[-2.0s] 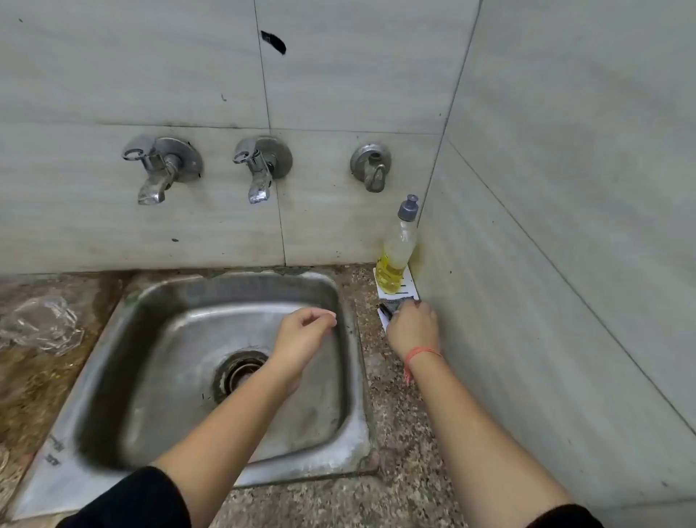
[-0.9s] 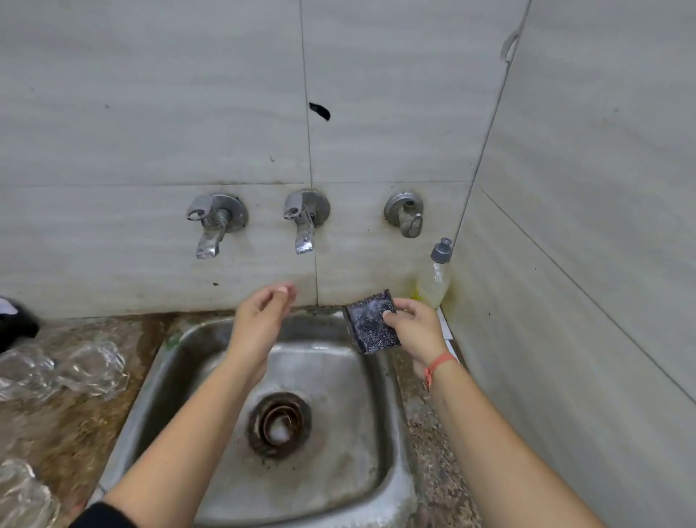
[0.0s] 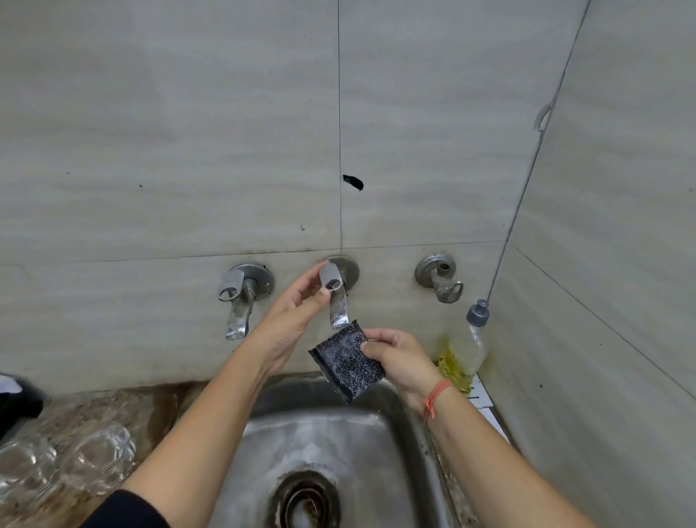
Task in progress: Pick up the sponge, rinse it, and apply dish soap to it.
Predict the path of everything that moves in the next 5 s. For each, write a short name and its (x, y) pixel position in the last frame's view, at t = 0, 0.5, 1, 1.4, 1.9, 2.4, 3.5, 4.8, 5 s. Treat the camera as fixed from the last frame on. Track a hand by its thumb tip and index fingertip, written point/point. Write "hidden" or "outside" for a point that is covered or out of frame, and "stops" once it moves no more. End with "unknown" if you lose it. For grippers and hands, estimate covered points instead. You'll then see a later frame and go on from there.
black speckled sponge: (348, 360) (356, 355) (348, 377) (339, 385) (309, 378) (308, 364) (305, 353) (308, 364) (308, 363)
chrome tap lever: (331, 278) (341, 266) stops
left hand: (334, 295)/(333, 264) (343, 265)/(336, 265) (332, 369)/(330, 369) (325, 376)/(322, 373) (293, 373)/(288, 370) (290, 366)/(287, 365) (302, 367)/(304, 364) (294, 364)/(293, 364) (293, 360)/(292, 360)
right hand: (362, 351)/(352, 339) (363, 347)/(357, 335) (372, 350)/(368, 345) (388, 361)/(382, 356) (363, 365)/(357, 362) (363, 367)/(355, 364) (366, 378)/(356, 375) (373, 249)/(360, 266) (355, 259)/(355, 272)

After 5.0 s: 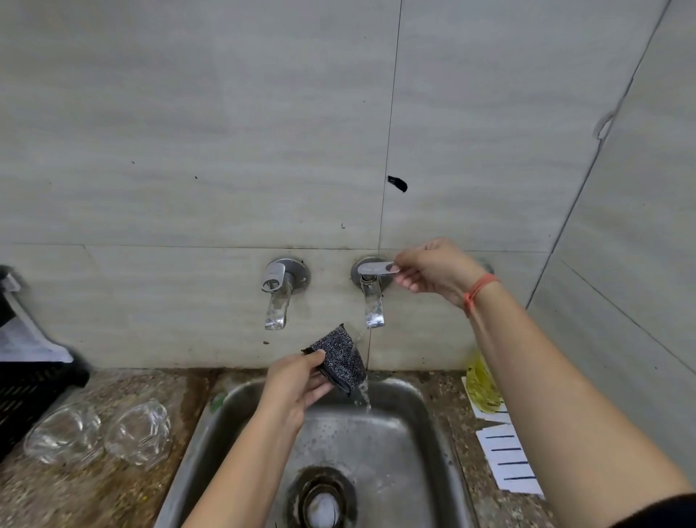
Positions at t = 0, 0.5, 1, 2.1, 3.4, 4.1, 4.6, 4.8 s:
black speckled sponge: (338, 360) (333, 367) (365, 391) (358, 426) (344, 427) (360, 412) (393, 390) (394, 388)
chrome tap lever: (377, 268) (366, 279) stops
yellow dish soap bottle: (489, 376) (489, 376) (506, 360) (438, 410) (432, 356) (457, 369) (498, 360) (501, 360)
left hand: (324, 355)/(323, 356) (321, 363)/(319, 363) (352, 384)/(352, 385) (335, 425)/(338, 431) (322, 422)/(326, 429) (342, 412)/(346, 418) (377, 386)/(381, 386) (378, 385)/(382, 385)
right hand: (393, 261)/(393, 274) (382, 290)/(378, 312) (482, 386)/(514, 386) (451, 426)/(442, 383) (469, 354)/(439, 325) (445, 406)/(461, 372) (476, 365)/(499, 364) (478, 365)/(506, 360)

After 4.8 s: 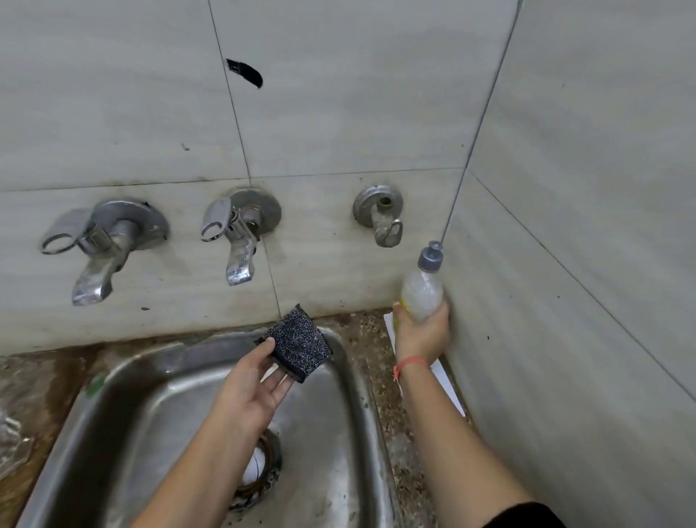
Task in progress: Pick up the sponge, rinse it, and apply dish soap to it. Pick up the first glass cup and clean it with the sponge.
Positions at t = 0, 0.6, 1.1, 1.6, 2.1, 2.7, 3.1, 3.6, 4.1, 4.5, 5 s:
black speckled sponge: (297, 343) (288, 392) (122, 512) outside outside (239, 425) (313, 384) (320, 377) (204, 442) (205, 467) (210, 460)
clear glass cup: outside outside outside outside outside (151, 468) (233, 428) (223, 430) (196, 465) (208, 461) (206, 460)
left hand: (279, 342)/(282, 342) (265, 379)/(266, 382) outside outside outside (157, 511)/(137, 431) (231, 468)/(230, 394) (204, 460)/(206, 414) (173, 435)/(196, 442) (175, 416)/(208, 418) (164, 418)/(180, 432)
right hand: (394, 303)/(424, 294) (321, 356)/(325, 352) (126, 489)/(127, 493) outside outside (236, 428)/(244, 398) (310, 382)/(321, 369) (317, 377)/(325, 360) (194, 452)/(207, 432) (175, 512)/(166, 485) (176, 526)/(172, 473)

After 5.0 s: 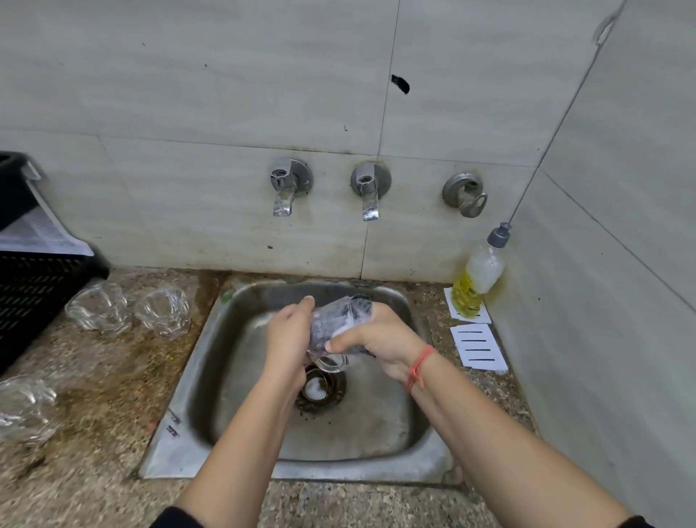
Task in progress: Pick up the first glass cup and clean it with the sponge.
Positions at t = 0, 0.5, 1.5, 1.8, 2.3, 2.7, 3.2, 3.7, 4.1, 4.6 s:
black speckled sponge: (346, 321) (346, 310) (328, 329) (336, 334) (336, 321) (335, 323) (336, 328) (328, 336) stops
clear glass cup: (331, 334) (327, 330) (322, 317) (322, 331) (323, 334) (323, 328) (320, 325) (321, 333) (322, 326) (316, 328)
left hand: (311, 299)/(319, 310) (301, 303)/(313, 305) (309, 296)/(331, 307) (314, 298)/(321, 300) (316, 305)/(332, 310) (320, 297)/(331, 302) (313, 294)/(331, 306) (318, 311)/(328, 315) (313, 311)/(316, 312) (317, 311)/(326, 309)
right hand: (326, 352)/(320, 326) (318, 333)/(322, 315) (316, 313)/(313, 323) (333, 303)/(318, 313) (317, 316)/(318, 322) (330, 301)/(324, 317) (330, 312)/(327, 334) (316, 324)/(319, 338) (321, 316)/(327, 338) (312, 319)/(325, 347)

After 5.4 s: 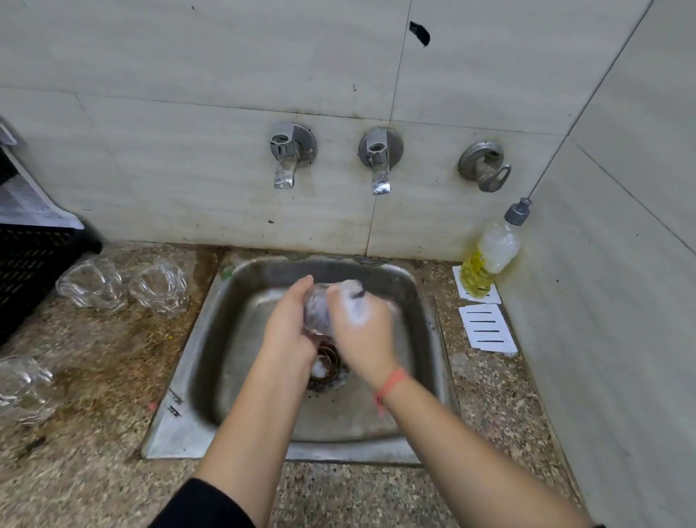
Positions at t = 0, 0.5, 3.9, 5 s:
black speckled sponge: (341, 304) (334, 310) (347, 320) (369, 299)
clear glass cup: (324, 309) (316, 313) hidden (337, 324)
right hand: (343, 281)/(336, 307) (337, 288)/(325, 307) (328, 296)/(328, 278) (343, 285)/(352, 269)

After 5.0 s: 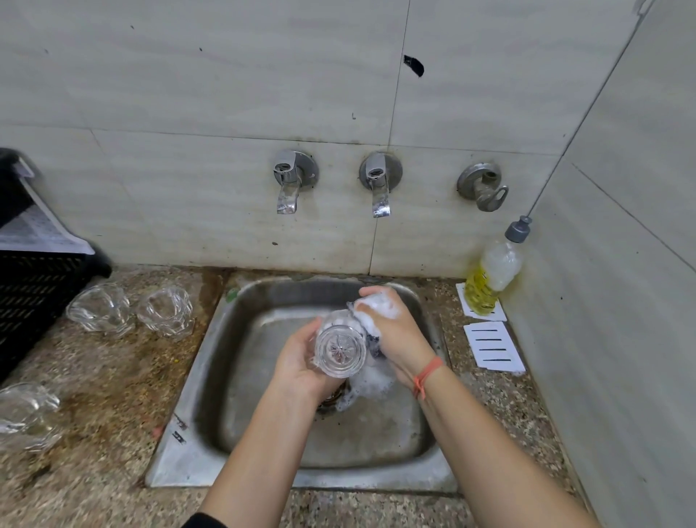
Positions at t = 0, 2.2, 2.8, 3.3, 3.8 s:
black speckled sponge: (372, 321) (355, 333) (356, 342) (351, 350) (340, 321)
clear glass cup: (340, 346) hidden hidden (302, 344) (320, 369)
right hand: (346, 307)/(354, 291) (337, 313)/(340, 306) (329, 333)/(326, 301) (325, 348)/(311, 309) (325, 318)/(333, 300)

